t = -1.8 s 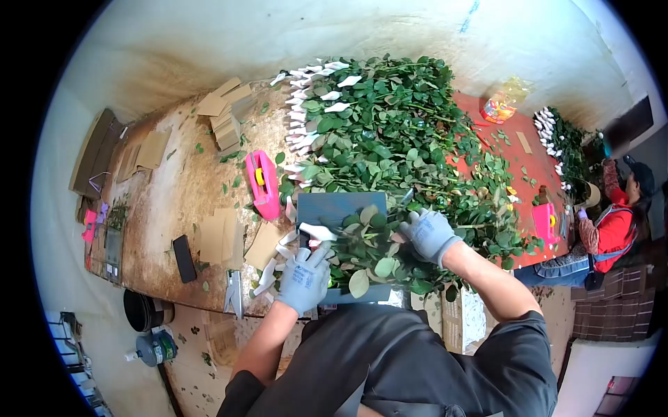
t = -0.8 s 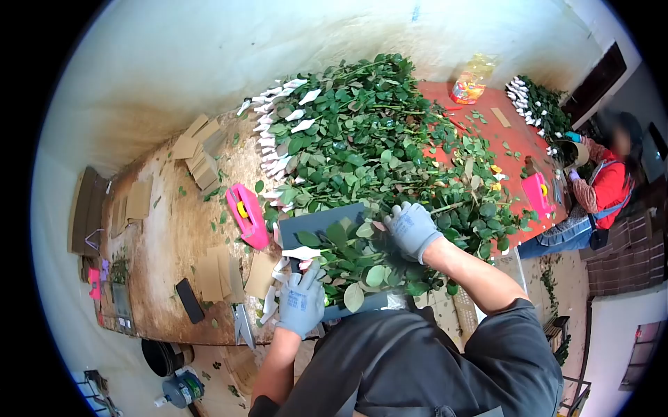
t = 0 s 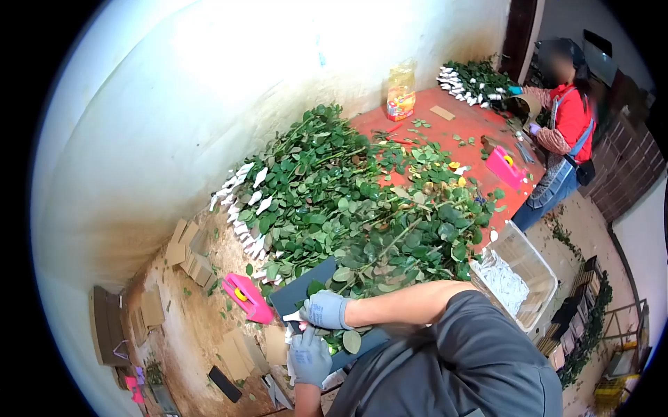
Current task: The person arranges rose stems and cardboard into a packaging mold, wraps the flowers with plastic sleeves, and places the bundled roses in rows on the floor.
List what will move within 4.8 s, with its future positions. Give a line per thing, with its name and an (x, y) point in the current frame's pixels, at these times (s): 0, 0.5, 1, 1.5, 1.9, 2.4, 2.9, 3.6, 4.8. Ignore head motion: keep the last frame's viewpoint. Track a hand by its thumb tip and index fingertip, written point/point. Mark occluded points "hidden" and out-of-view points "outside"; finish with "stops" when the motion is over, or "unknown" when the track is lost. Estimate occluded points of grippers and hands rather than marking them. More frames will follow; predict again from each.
long-stemmed pink rose: (374, 264) (379, 259) (366, 266) (364, 267) (364, 265) (361, 269) stops
white foam bud sleeve: (294, 316) (294, 318) (279, 332) (284, 329) (284, 329) (284, 329) (284, 329) (281, 333) hidden
handful of white foam bud sleeves: (290, 349) (290, 349) (290, 349) (290, 349) (290, 349) (294, 348) (291, 346) (287, 339) outside
left hand: (324, 344)/(320, 343) (294, 326)/(287, 313) (269, 344)/(266, 343) (321, 344)/(314, 331) (317, 343)/(314, 330) (295, 365)/(276, 353) (285, 361)/(278, 358) (286, 341)/(280, 336) outside
right hand: (308, 321)/(311, 315) (312, 315)/(311, 311) (313, 311)/(304, 306) (319, 315)/(299, 310) (317, 316)/(304, 310) (320, 325)/(312, 318) (324, 328)/(315, 318) (324, 326)/(318, 316) (327, 334)/(318, 323)

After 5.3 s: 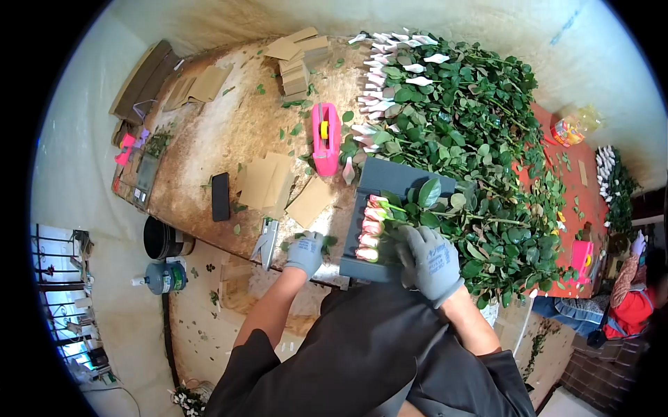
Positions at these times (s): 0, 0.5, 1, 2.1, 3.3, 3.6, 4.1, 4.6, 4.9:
rose bunch with dark corrugated wrapper: (392, 222) (392, 222) (392, 222) (392, 222) (392, 222) (392, 222) (397, 236) (397, 226) (397, 224)
brown cardboard insert: (310, 201) (310, 201) (321, 194) (301, 193) (394, 229) (391, 227) (391, 226) (389, 223) (392, 208)
left hand: (317, 249)/(319, 239) (309, 353)/(309, 341) (320, 212)/(306, 192) (336, 237)/(304, 188) (372, 247)/(384, 218) (370, 246)/(381, 219) (370, 244)/(385, 218) (370, 239)/(385, 217) (364, 232)/(384, 213)
right hand: (402, 247)/(406, 231) (399, 251)/(400, 233) (407, 250)/(411, 236) (368, 269)/(371, 240) (394, 235)/(404, 219) (382, 249)/(391, 218) (381, 287)/(377, 267) (399, 267)/(401, 263) (403, 229)/(407, 225)

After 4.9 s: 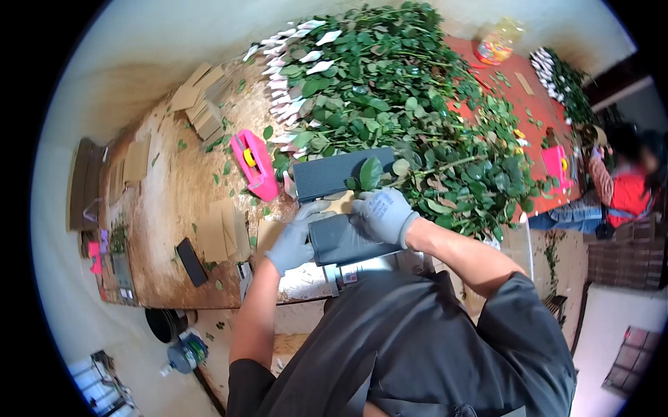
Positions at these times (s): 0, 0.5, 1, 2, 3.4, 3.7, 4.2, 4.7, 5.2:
rose bunch with dark corrugated wrapper: (350, 217) (342, 211) (343, 215) (336, 222) (347, 223) (348, 224) (349, 223) (349, 223) (344, 224)
silver plier stapler: (244, 284) (244, 284) (244, 284) (244, 284) (249, 287) (269, 294) (289, 253) (306, 243) (280, 219)
left hand: (322, 238)/(332, 213) (346, 265)/(349, 248) (348, 265)/(350, 247) (348, 260)/(350, 251) (261, 299)/(247, 295) (284, 309)/(282, 282) (284, 269)/(282, 259) (300, 258)/(292, 249) (267, 213)/(267, 208)
right hand: (359, 219)/(360, 213) (354, 218)/(359, 206) (333, 188)/(337, 175) (357, 233)/(362, 230) (340, 236)/(349, 226) (339, 234)/(348, 226) (333, 230)/(346, 225) (334, 229)/(347, 224) (337, 232)/(352, 230)

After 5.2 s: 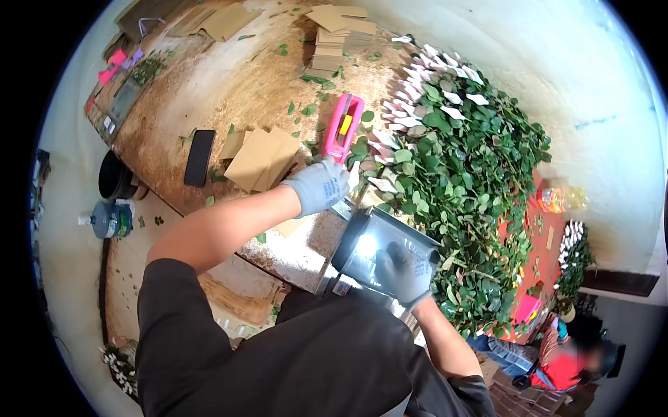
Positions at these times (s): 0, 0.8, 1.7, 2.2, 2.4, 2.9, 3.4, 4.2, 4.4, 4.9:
rose bunch with dark corrugated wrapper: (386, 253) (383, 251) (382, 249) (388, 250) (391, 254) (403, 261) (422, 271) (398, 259) (396, 257) (392, 255)
silver plier stapler: (340, 206) (351, 205) (319, 270) (333, 274) (348, 275) (396, 275) (413, 261) (442, 295) (436, 293) (451, 302)
left hand: (331, 190)/(332, 185) (346, 196)/(345, 193) (309, 258)/(314, 248) (317, 258)/(318, 255) (316, 258)/(317, 256) (392, 297)/(389, 278) (408, 283)/(416, 260) (378, 290)/(411, 274) stops
right hand: (379, 257)/(387, 262) (380, 255)/(391, 260) (380, 252)/(389, 257) (381, 254)/(386, 251) (383, 254)/(389, 255) (404, 265)/(410, 254) (379, 280)/(411, 247) (446, 317)/(443, 304) (439, 317)/(441, 304) (446, 326)/(447, 315)

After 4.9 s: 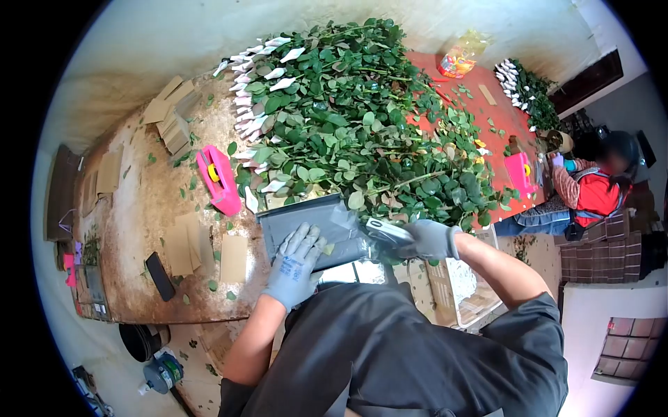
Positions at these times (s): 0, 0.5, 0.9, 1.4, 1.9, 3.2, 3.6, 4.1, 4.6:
silver plier stapler: (389, 232) (237, 268) (222, 312) (218, 296) (210, 294) (211, 295) (211, 295) (211, 295) hidden
strip of clear tape: hidden hidden hidden hidden hidden hidden hidden (208, 223) (233, 249)
left hand: (318, 274)/(323, 240) (238, 273)/(247, 256) (231, 317)/(214, 311) (225, 300)/(207, 303) (216, 302)/(196, 300) (291, 276)/(284, 247) (259, 244)/(251, 227) (197, 220)/(204, 222) (234, 215)/(231, 224)
right hand: (399, 258)/(402, 245) (306, 233)/(312, 206) (365, 215)/(369, 200) (222, 185)/(229, 185) (231, 206)/(240, 213) (334, 235)/(349, 236) (224, 169)/(228, 174) (209, 241)/(215, 241) (241, 264)/(249, 275)

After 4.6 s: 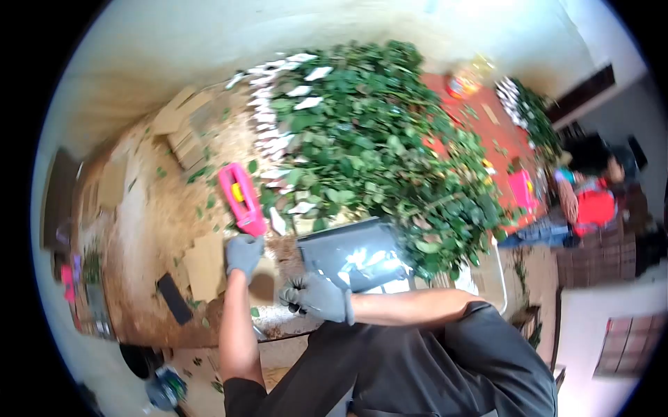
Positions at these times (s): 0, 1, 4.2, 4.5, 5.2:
rose bunch with dark corrugated wrapper: (353, 256) (359, 259) hidden (339, 253) (349, 255)
strip of clear tape: (267, 273) (401, 249) hidden hidden hidden
left hand: (261, 237)/(257, 246) (388, 225)/(382, 203) unknown
right hand: (286, 290)/(293, 300) (415, 284)/(408, 295) unknown

